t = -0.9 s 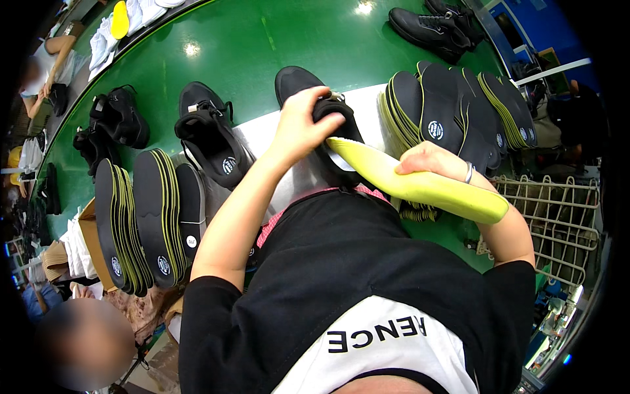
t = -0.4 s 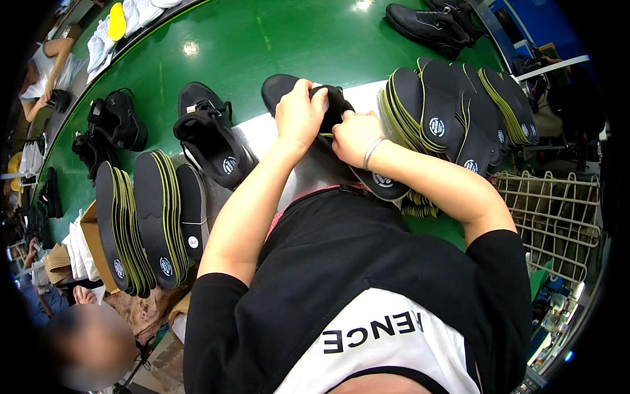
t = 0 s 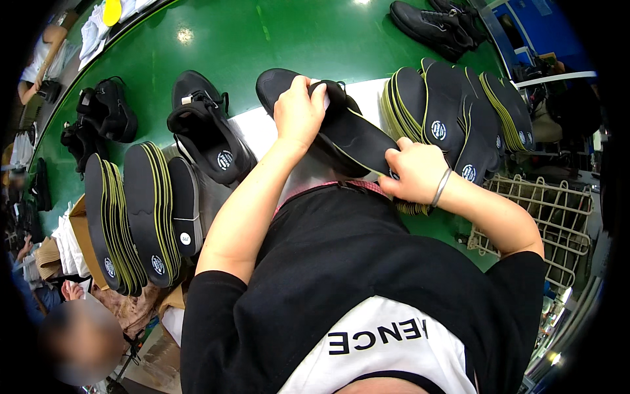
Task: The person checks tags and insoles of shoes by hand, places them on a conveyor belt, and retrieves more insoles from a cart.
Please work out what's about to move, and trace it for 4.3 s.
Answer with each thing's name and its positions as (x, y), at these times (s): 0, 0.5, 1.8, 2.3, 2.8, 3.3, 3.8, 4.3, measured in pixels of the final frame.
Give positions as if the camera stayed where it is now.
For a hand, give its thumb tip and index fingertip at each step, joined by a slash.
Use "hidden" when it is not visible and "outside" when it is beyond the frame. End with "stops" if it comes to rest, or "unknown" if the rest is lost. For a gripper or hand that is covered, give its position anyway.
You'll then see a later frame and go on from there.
black insole with yellow-green underside: (362, 143) (334, 128) (340, 136) (342, 145) (343, 155) (345, 153) (340, 143) (307, 137)
black shoe: (313, 118) (312, 119) (315, 118) (310, 117) (314, 123) (318, 120) (311, 121) (291, 112)
black shoe: (205, 126) (205, 126) (205, 126) (205, 126) (205, 126) (205, 126) (205, 126) (233, 123)
left hand: (324, 85)/(311, 86) (324, 87)/(311, 87) (324, 88)/(311, 85) (316, 88)/(315, 87) (319, 92)/(321, 92) (318, 90)/(319, 90) (240, 114)/(233, 107) (283, 144)/(262, 132)
right hand: (386, 181)/(395, 164) (343, 140)/(345, 138) (372, 170)/(371, 166) (322, 129)/(323, 131) unknown

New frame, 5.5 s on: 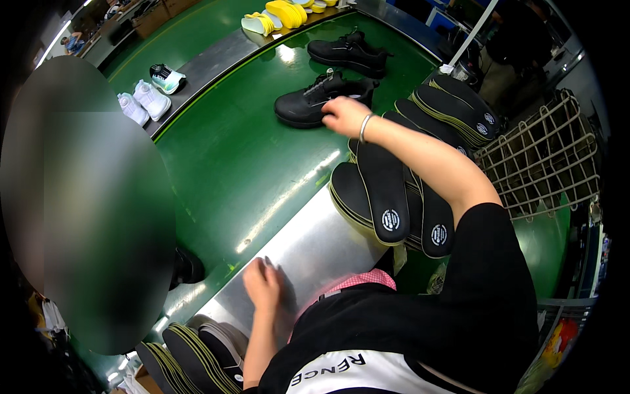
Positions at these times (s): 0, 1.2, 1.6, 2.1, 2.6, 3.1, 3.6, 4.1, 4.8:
black shoe: (320, 103) (268, 251) (278, 277) (278, 277) (278, 271) (278, 270) (274, 261) (247, 272) (244, 270)
black shoe: (348, 54) (348, 54) (348, 54) (348, 54) (348, 54) (348, 54) (348, 54) (336, 61) (332, 91)
left hand: (269, 270)/(256, 259) (297, 260)/(290, 245) (290, 279)/(285, 265) (288, 268)/(261, 254) (263, 250)/(256, 238) (259, 257)/(252, 247) (267, 276)/(248, 261) (242, 289)/(226, 287) (239, 281)/(225, 274)
right hand: (328, 122)/(327, 113) (318, 283)/(318, 263) (328, 302)/(331, 285) (298, 267)/(283, 244) (272, 236)/(271, 239) (270, 247)/(274, 246) (311, 158)/(308, 139) (371, 80)/(372, 59) (329, 98)/(337, 89)

